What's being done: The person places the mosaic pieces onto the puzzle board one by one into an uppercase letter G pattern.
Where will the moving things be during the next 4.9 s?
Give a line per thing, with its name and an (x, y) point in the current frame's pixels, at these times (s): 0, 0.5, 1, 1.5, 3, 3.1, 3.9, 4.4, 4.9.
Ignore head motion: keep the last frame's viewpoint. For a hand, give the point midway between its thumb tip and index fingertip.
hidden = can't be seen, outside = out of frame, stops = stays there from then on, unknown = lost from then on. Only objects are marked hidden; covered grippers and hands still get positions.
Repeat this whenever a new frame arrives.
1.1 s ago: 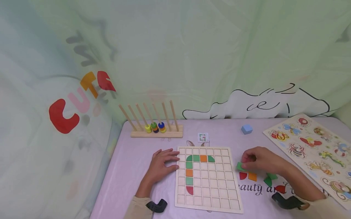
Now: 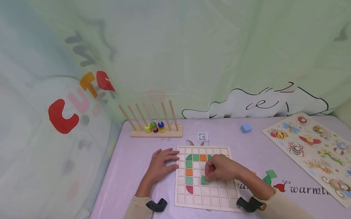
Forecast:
green square tile: (205, 180) (198, 184) (197, 188) stops
right hand: (214, 177) (207, 182) (206, 185) (206, 187) (209, 186) (210, 185) (247, 168) (257, 171) (257, 174)

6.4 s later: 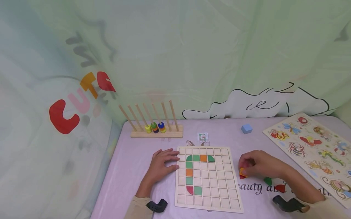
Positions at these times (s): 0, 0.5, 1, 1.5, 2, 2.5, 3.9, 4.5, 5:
orange square tile: (242, 172) (227, 175) (213, 182) (206, 190) stops
right hand: (247, 171) (232, 172) (220, 179) (212, 187) (213, 189) (212, 188) (218, 184) (249, 173) (271, 174)

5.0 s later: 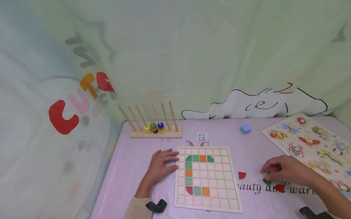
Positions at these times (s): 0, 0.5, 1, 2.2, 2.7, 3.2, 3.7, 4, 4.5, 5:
green quarter-circle tile: (267, 181) (267, 180) (267, 180) (243, 176) (227, 182) (217, 189) (213, 192) stops
right hand: (270, 174) (274, 178) (274, 178) (251, 175) (234, 179) (226, 185) (222, 188) stops

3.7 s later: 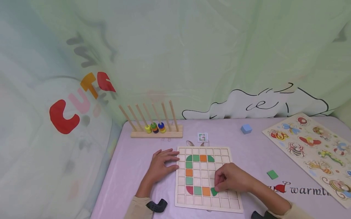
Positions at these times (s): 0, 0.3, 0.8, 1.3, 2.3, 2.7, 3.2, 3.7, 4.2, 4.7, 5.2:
green square tile: (273, 175) (273, 175) (273, 175) (273, 175) (273, 175) (273, 175) (271, 174) (270, 173) (270, 173) (263, 171) (244, 170)
right hand: (223, 187) (222, 189) (222, 189) (222, 188) (262, 168) (275, 169) (277, 172) (276, 172) (276, 171) (270, 170) (252, 170)

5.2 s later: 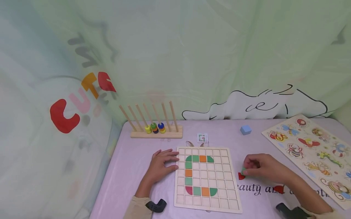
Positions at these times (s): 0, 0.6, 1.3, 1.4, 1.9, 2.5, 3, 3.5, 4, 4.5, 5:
green square tile: (243, 170) (226, 175) (213, 182) stops
right hand: (251, 170) (234, 173) (221, 181) (221, 181) (220, 182) (221, 181) (222, 182) (223, 181) (234, 173) (247, 174) (247, 175)

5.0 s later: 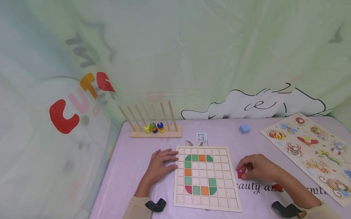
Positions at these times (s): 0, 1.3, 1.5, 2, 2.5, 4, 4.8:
red quarter-circle tile: (240, 175) (237, 172) (235, 169) (224, 167) (217, 169) (210, 174) (210, 174)
right hand: (246, 174) (243, 173) (239, 171) (228, 170) (221, 170) (217, 173) (217, 172)

